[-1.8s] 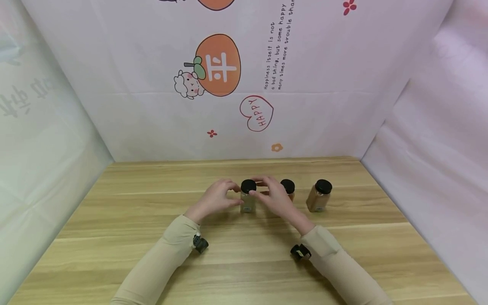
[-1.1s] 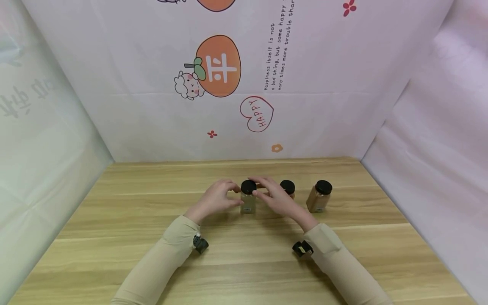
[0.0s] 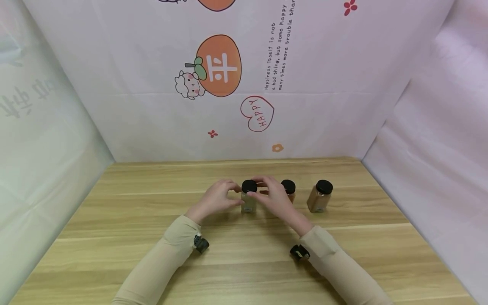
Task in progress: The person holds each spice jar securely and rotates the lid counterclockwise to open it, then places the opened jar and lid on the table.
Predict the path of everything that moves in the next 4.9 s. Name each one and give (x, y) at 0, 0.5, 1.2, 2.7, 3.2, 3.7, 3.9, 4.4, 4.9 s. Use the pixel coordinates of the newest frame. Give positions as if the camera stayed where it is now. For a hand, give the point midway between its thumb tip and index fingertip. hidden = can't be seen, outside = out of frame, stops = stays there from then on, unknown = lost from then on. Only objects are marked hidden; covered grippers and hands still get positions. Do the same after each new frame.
black jar lid: (249, 186) (249, 185) (250, 182) (257, 184) (257, 188) (259, 192) (259, 193) (260, 195) (259, 201)
right hand: (254, 187) (254, 186) (256, 183) (262, 184) (263, 188) (262, 190) (262, 193) (263, 195) (262, 201)

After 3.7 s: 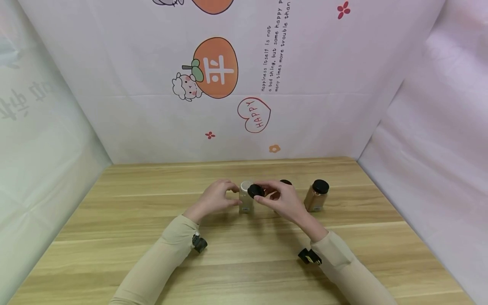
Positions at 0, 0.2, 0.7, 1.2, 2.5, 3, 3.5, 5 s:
black jar lid: (256, 191) (256, 193) (257, 195) (257, 201) (254, 218) (253, 223) (251, 226) (249, 230)
right hand: (260, 190) (260, 193) (260, 194) (259, 201) (257, 219) (256, 224) (255, 227) (253, 232)

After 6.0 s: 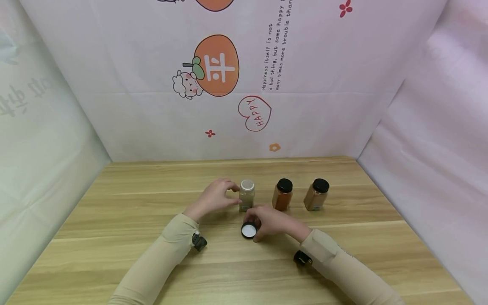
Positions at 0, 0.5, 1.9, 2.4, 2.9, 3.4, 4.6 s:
left hand: (245, 197) (244, 196) (268, 205) (278, 202) (282, 195) stops
right hand: (254, 231) (259, 226) (294, 207) (303, 195) (298, 188) (294, 184) (291, 184)

